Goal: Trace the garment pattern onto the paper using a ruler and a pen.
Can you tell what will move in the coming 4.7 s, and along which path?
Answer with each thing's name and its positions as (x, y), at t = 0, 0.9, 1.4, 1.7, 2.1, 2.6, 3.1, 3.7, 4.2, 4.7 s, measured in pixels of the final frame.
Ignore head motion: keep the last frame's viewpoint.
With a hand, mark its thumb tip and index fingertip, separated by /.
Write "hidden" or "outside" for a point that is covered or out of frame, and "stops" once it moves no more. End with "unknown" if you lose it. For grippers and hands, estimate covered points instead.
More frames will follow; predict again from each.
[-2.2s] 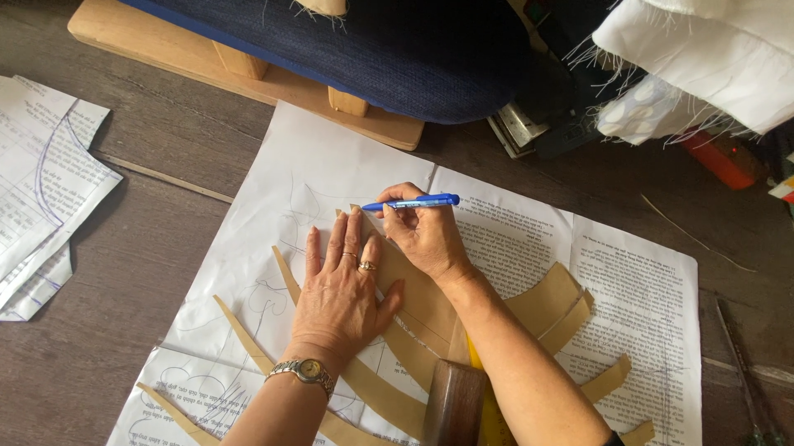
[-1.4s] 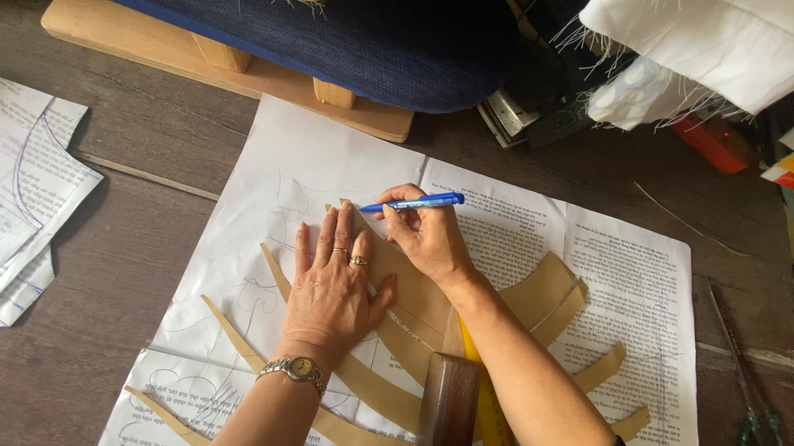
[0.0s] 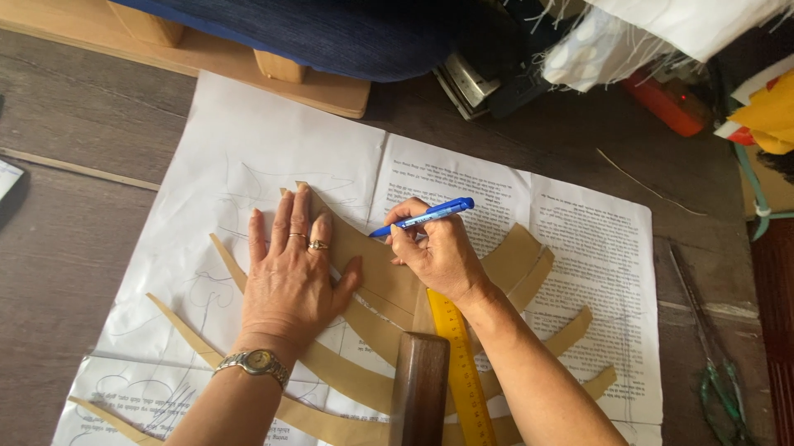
blue ballpoint pen: (423, 218) (439, 301) (435, 298) (447, 293) (425, 220) (412, 213) (421, 216) (418, 216) (432, 220) (436, 223)
left hand: (357, 267)/(327, 216) (358, 267)/(327, 217) (384, 294)/(381, 258) (380, 295)/(384, 255) (374, 290)/(382, 256) (376, 288)/(382, 256) (377, 286)/(382, 256) (375, 288)/(381, 256) (375, 291)/(379, 248) (373, 289)/(381, 248)
right hand: (393, 234)/(387, 228) (411, 289)/(399, 285) (414, 289)/(404, 288) (422, 291)/(412, 266) (395, 226)/(387, 223) (385, 218)/(378, 216) (396, 221)/(388, 221) (391, 220)/(384, 221) (405, 225)/(398, 225) (410, 228)/(403, 229)

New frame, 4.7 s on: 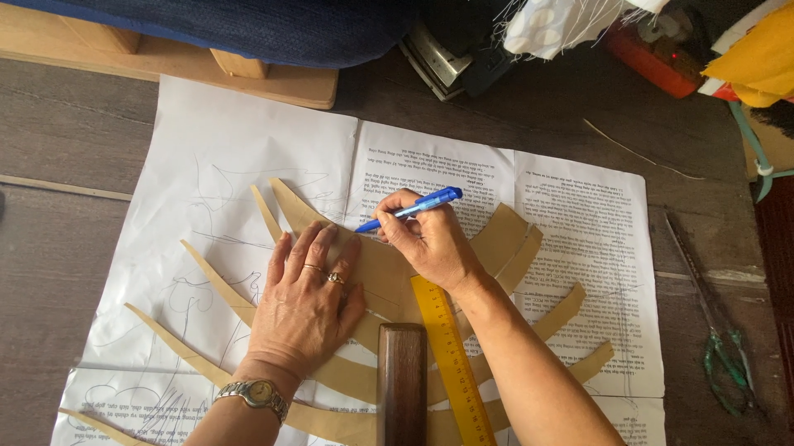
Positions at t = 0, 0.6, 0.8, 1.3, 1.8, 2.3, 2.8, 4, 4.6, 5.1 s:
blue ballpoint pen: (409, 211) (408, 210) (409, 217) (403, 213) (402, 213) (386, 209) (408, 216) (433, 225) (435, 228) (426, 221)
left hand: (351, 282)/(357, 240) (354, 283)/(358, 239) (353, 282)/(357, 240) (351, 283)/(355, 243) (351, 283)/(355, 241) (352, 284)/(356, 238) (352, 282)/(361, 245) (356, 284)/(363, 243) (356, 283)/(373, 250) (358, 285)/(373, 248)
right hand: (381, 218)/(378, 220) (377, 221)/(372, 216) (380, 228)/(374, 224) (373, 223)/(370, 222) (372, 222)/(369, 221) (359, 216)/(354, 216) (378, 225)/(374, 224) (404, 231)/(398, 233) (406, 234)/(401, 236) (394, 229)/(390, 230)

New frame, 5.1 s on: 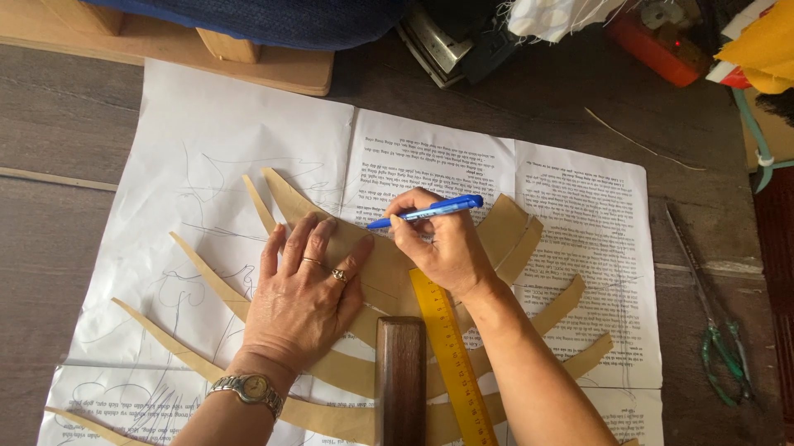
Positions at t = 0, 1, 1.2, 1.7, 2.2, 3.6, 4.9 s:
blue ballpoint pen: (426, 212) (416, 212) (430, 217) (463, 227) (477, 226) (512, 216) (506, 214)
left hand: (355, 278)/(370, 240) (353, 277)/(370, 241) (354, 277)/(371, 241) (354, 276)/(371, 241) (355, 279)/(372, 242) (482, 320)/(444, 262) (465, 300)/(453, 248)
right hand: (393, 220)/(388, 221) (384, 221)/(380, 220) (397, 225)/(392, 226) (429, 233)/(425, 235) (441, 235)/(437, 236) (473, 224)/(469, 218) (476, 227)/(470, 229)

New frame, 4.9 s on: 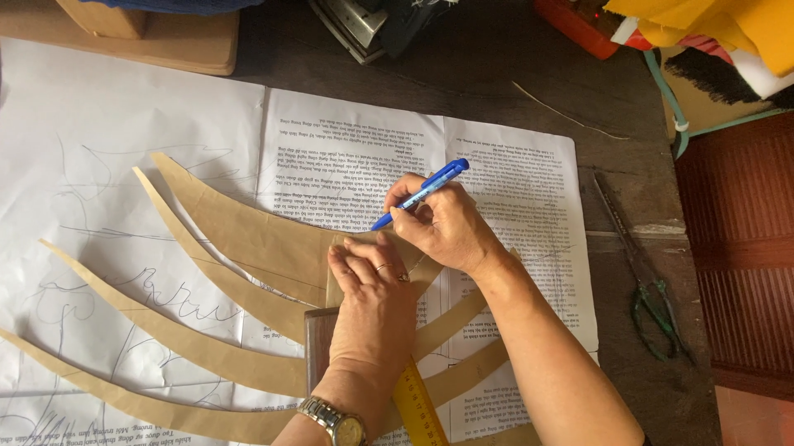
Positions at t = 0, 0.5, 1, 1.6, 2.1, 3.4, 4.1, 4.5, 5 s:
blue ballpoint pen: (421, 195) (399, 199) (445, 181) (494, 174) (454, 184) (448, 180) (448, 179) (460, 169) (472, 161)
left hand: (396, 286)/(379, 235) (401, 289)/(383, 265) (399, 275)/(394, 228) (423, 291)/(422, 244) (433, 286)/(430, 245) (439, 283)/(443, 232) (437, 283)/(442, 233) (437, 281)/(438, 227) (438, 275)/(441, 224)
right hand: (391, 210)/(386, 212) (376, 211)/(367, 214) (414, 196)/(415, 200) (458, 178)/(453, 179) (421, 197)/(420, 197) (421, 196)/(416, 196) (423, 194)/(416, 194) (436, 184)/(429, 185) (446, 174)/(441, 175)

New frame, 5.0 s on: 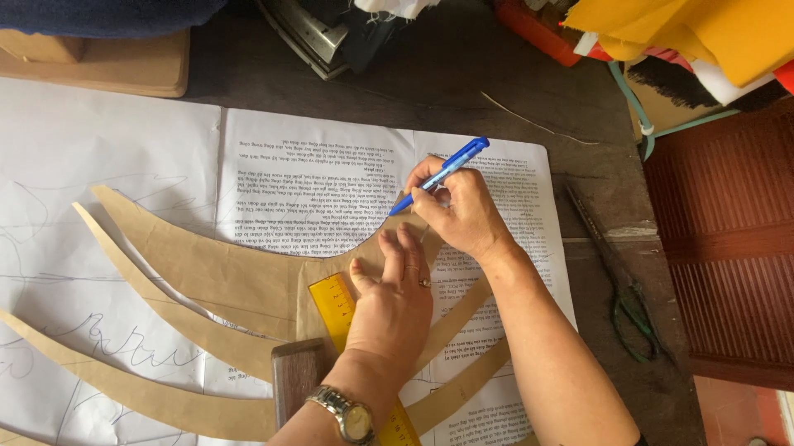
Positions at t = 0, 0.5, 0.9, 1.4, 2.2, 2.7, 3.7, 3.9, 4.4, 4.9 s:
blue ballpoint pen: (439, 177) (447, 167) (451, 161) (459, 159) (467, 175) (480, 176) (506, 193) (509, 194) (525, 226) (512, 227)
left hand: (414, 292)/(414, 240) (418, 287)/(416, 238) (424, 288)/(420, 236) (430, 289)/(421, 238) (446, 278)/(429, 221) (446, 280)/(436, 212) (436, 273)/(427, 207) (425, 262)/(432, 208) (417, 253)/(424, 230) (423, 256)/(416, 242)
right hand: (413, 192)/(409, 193) (425, 181)/(417, 178) (427, 177)/(421, 174) (431, 171)/(425, 168) (438, 177)/(434, 178) (453, 183)/(446, 182) (477, 193)/(472, 199) (478, 194)/(474, 195) (493, 217)/(476, 212) (490, 222)/(472, 214)

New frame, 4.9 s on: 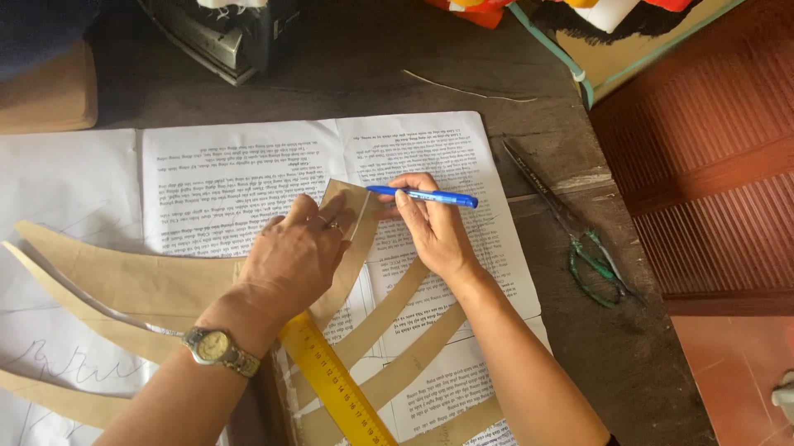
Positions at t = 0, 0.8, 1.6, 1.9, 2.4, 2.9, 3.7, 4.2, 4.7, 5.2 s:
blue ballpoint pen: (422, 196) (422, 184) (423, 169) (424, 170) (421, 172) (418, 174) (422, 166) (426, 166) (437, 168) (436, 190)
left hand: (347, 240)/(344, 228) (360, 241)/(359, 212) (361, 251)/(369, 212) (361, 254)/(370, 212) (361, 252)/(370, 211) (361, 253)/(370, 212) (361, 255)/(370, 211) (360, 257)/(370, 210) (361, 255)/(374, 209) (350, 253)/(363, 226)
right hand: (396, 195)/(384, 191) (395, 184)/(386, 182) (393, 177)/(391, 177) (393, 177)/(390, 177) (392, 183)/(390, 181) (391, 184)/(387, 183) (394, 178)/(390, 176) (399, 179)/(395, 176) (410, 182)/(406, 180) (409, 203)/(404, 203)

